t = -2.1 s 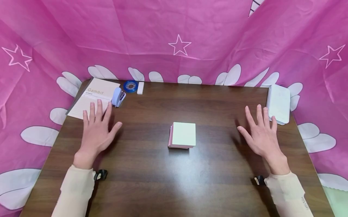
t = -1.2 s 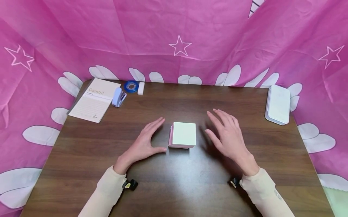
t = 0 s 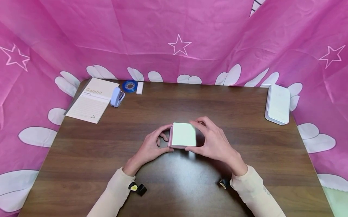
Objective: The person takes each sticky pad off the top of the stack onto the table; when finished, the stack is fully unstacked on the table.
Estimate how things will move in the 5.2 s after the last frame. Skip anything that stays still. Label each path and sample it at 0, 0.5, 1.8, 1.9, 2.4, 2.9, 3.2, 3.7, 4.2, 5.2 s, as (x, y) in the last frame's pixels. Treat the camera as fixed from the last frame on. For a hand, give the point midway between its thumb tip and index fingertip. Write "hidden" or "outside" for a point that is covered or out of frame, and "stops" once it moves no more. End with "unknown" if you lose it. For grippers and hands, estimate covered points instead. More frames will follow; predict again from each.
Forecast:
green sticky pad: (184, 134) (184, 134) (209, 109) (209, 109) (211, 107) (212, 100) (212, 96) stops
right hand: (182, 135) (182, 135) (206, 110) (206, 110) (208, 110) (209, 103) (209, 98) (209, 99) (209, 99) (195, 113)

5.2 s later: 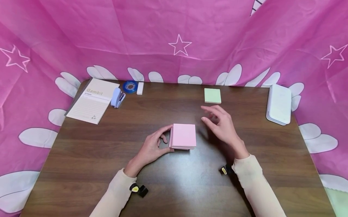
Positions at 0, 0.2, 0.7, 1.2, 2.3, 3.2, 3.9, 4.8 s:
pink sticky pad: (184, 135) (184, 135) (184, 135) (184, 135) (223, 114) (231, 106) (230, 98) (230, 97)
right hand: (196, 113) (189, 119) (181, 134) (181, 136) (218, 115) (227, 110) (226, 100) (227, 101)

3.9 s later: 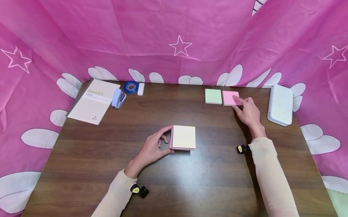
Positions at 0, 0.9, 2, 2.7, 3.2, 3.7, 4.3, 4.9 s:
yellow sticky pad: (184, 137) (184, 137) (184, 137) (184, 137) (185, 137) (199, 125) (229, 113) (248, 115)
right hand: (227, 101) (228, 102) (199, 118) (180, 137) (180, 138) (195, 127) (223, 114) (242, 116)

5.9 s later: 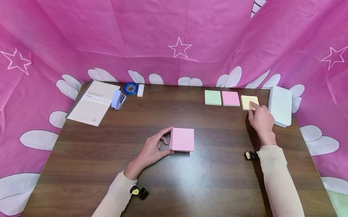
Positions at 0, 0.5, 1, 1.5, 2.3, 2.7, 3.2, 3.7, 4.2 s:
pink sticky pad: (183, 139) (183, 139) (183, 139) (183, 139) (183, 139) (183, 139) (195, 131) (212, 120) (213, 118)
right hand: (244, 106) (242, 102) (242, 103) (224, 108) (182, 137) (179, 141) (191, 132) (207, 121) (210, 118)

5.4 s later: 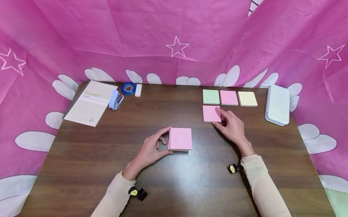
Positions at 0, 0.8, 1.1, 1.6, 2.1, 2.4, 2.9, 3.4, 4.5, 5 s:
pink sticky pad: (181, 139) (181, 139) (181, 139) (181, 139) (184, 136) (195, 130) (217, 117) (230, 116) (232, 115) (232, 115)
right hand: (208, 116) (190, 124) (180, 135) (177, 139) (181, 136) (191, 130) (212, 119) (224, 118) (226, 116) (220, 113)

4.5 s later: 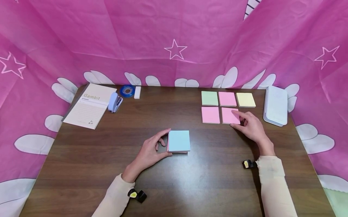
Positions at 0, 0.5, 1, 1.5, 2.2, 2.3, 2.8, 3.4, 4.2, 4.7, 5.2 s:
light blue sticky pad: (179, 140) (179, 140) (179, 140) (179, 141) (204, 131) (208, 129) (246, 117) (252, 121) (250, 117) stops
right hand: (224, 117) (218, 114) (185, 132) (176, 141) (200, 131) (204, 129) (240, 118) (247, 122) (245, 122) (225, 119) (191, 134)

